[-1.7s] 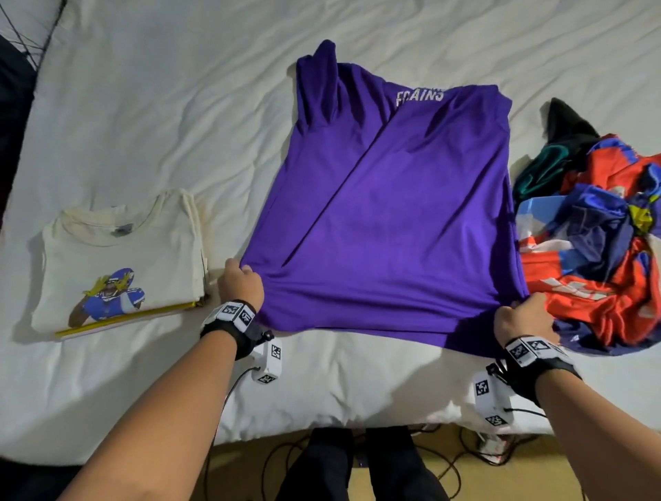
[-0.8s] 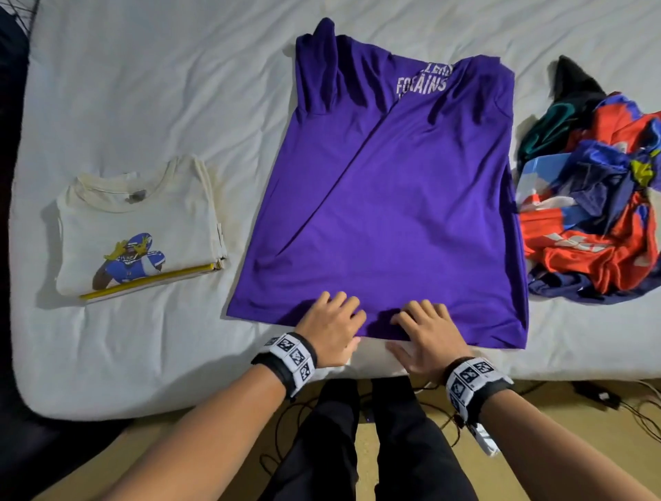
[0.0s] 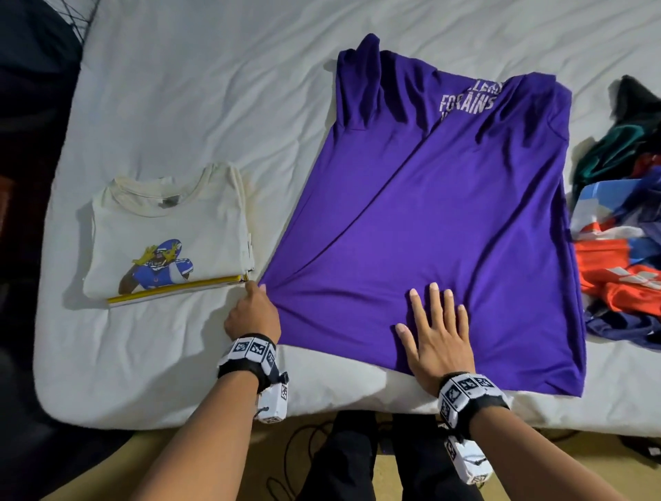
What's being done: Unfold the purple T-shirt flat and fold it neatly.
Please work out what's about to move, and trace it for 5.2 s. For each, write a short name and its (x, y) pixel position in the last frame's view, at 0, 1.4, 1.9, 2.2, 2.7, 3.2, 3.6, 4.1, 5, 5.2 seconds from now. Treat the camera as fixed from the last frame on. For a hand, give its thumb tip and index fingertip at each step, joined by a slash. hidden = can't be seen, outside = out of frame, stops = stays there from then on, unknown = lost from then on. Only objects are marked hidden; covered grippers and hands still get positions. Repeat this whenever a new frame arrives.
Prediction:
purple T-shirt: (434, 219) (415, 215) (428, 228) (428, 228) (428, 228) (432, 224) (430, 218) (432, 202) (429, 216) (426, 213)
left hand: (261, 288)/(253, 293) (432, 323)/(425, 284) (381, 289)/(363, 262) (387, 211)/(370, 184) (414, 100)/(407, 88) (416, 99)/(420, 93) (422, 71)/(415, 83) (425, 47)/(424, 42) (485, 97)/(483, 78) (487, 100)/(484, 76)
right hand: (400, 326)/(414, 294) (568, 344)/(586, 340) (466, 301)/(492, 283) (462, 226)/(489, 208) (497, 100)/(504, 81) (498, 114)/(501, 105) (497, 85)/(494, 97) (499, 56)/(517, 43) (547, 110)/(554, 112) (619, 90)/(611, 107)

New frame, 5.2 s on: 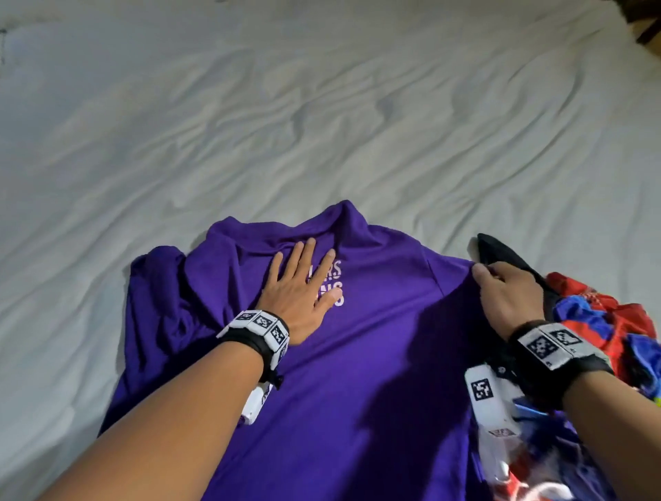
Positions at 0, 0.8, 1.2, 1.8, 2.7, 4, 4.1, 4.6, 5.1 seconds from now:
left hand: (336, 289)/(329, 250) (335, 291)/(328, 252) (338, 290)/(328, 252) (339, 289)/(330, 250) (344, 286)/(335, 253) (413, 255)/(398, 222) (413, 296)/(404, 258) (324, 313)/(322, 293) (135, 294)/(124, 297)
right hand: (478, 264)/(476, 282) (391, 310)/(410, 298) (368, 276)/(376, 281) (401, 244)/(411, 242) (482, 266)/(516, 271) (528, 245)/(558, 237) (478, 259)/(503, 232) (374, 304)/(398, 271) (250, 343)/(285, 303)

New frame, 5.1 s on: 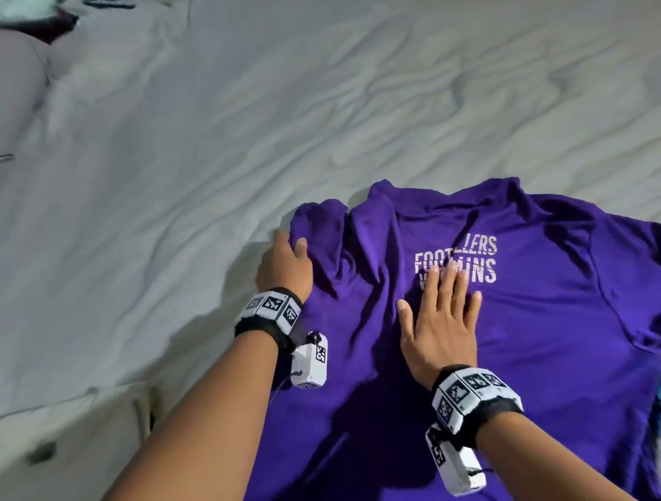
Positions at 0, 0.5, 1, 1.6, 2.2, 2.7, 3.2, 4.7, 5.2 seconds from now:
purple T-shirt: (444, 387) (430, 389) (435, 384) (432, 369) (430, 362) (427, 364) (425, 355) (441, 361) (441, 373)
left hand: (300, 238)/(286, 240) (255, 241)/(242, 245) (334, 206)/(316, 212) (351, 178)/(326, 195) (341, 168)/(334, 170) (282, 200)/(275, 176) (186, 228)/(187, 243) (194, 219)/(185, 213) (268, 335)/(257, 342)
right hand: (404, 301)/(435, 271) (359, 293)/(387, 259) (436, 234)/(443, 225) (487, 193)/(504, 190) (498, 168)/(503, 172) (398, 235)/(423, 205) (327, 267)/(349, 235) (326, 268)/(349, 236) (334, 285)/(353, 255)

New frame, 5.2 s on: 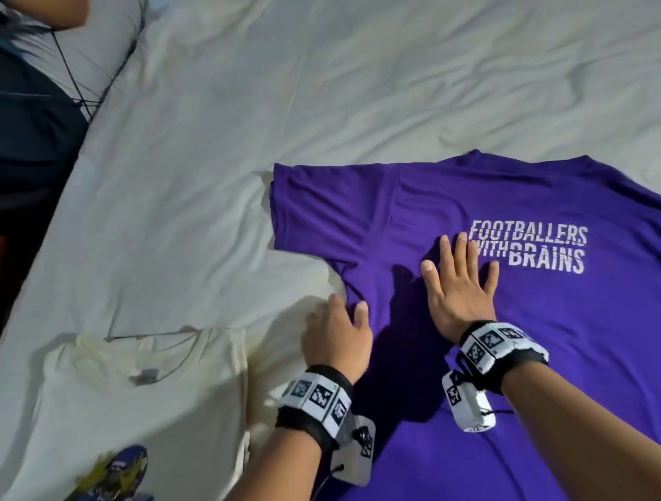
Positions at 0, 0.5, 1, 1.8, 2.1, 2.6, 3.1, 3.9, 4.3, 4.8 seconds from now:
purple T-shirt: (516, 367) (507, 373) (501, 384) (491, 371) (491, 371) (491, 371) (491, 371) (491, 371) (491, 371) (480, 362)
left hand: (358, 303)/(341, 309) (327, 350)/(305, 353) (290, 440)/(277, 431) outside/(476, 481) (389, 420)/(351, 374) (424, 319)/(393, 279) (447, 245)/(427, 208) (534, 258)/(531, 215) (640, 321)/(608, 311) outside
right hand: (429, 265)/(446, 238) (460, 440)/(482, 393) outside/(478, 487) outside/(520, 484) outside/(657, 491) (607, 386)/(639, 362) (576, 272)/(611, 251) (576, 269)/(597, 238) outside outside

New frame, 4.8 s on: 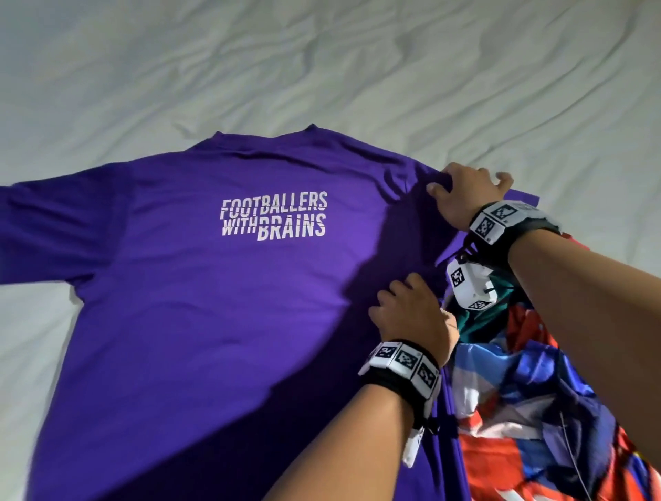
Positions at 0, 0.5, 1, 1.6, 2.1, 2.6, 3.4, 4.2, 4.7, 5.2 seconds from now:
purple T-shirt: (263, 341) (243, 347) (228, 362) (211, 407) (212, 396) (216, 379) (233, 356) (233, 356) (233, 346) (230, 356)
left hand: (452, 321)/(420, 300) (336, 301)/(336, 298) (313, 343)/(285, 304) outside outside outside (264, 424)/(256, 406) (342, 296)/(330, 281) (345, 253)/(346, 241) (245, 290)/(265, 273)
right hand: (433, 182)/(446, 185) (358, 149)/(365, 163) (343, 274)/(356, 254) outside outside outside (307, 497)/(344, 427) (394, 259)/(406, 254) (389, 201)/(405, 199) (343, 262)/(362, 245)

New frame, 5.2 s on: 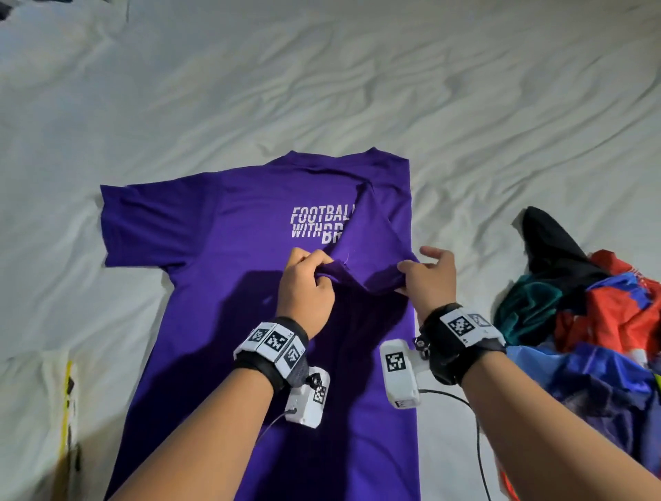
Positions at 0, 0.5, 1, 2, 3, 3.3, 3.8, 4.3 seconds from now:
purple T-shirt: (289, 346) (288, 347) (289, 346) (293, 340) (293, 340) (308, 333) (305, 324) (335, 329)
left hand: (315, 283)/(333, 269) (337, 282)/(316, 303) (323, 281)/(309, 284) (341, 283)/(328, 247) (254, 275)/(259, 268) (199, 284)/(175, 289) (194, 278)/(186, 281) (296, 316)/(276, 294)
right hand: (401, 264)/(418, 250) (409, 294)/(407, 299) (401, 305)/(407, 301) (370, 222)/(384, 191) (326, 260)/(345, 237) (234, 232)/(245, 227) (208, 188)/(220, 189) (274, 187)/(279, 188)

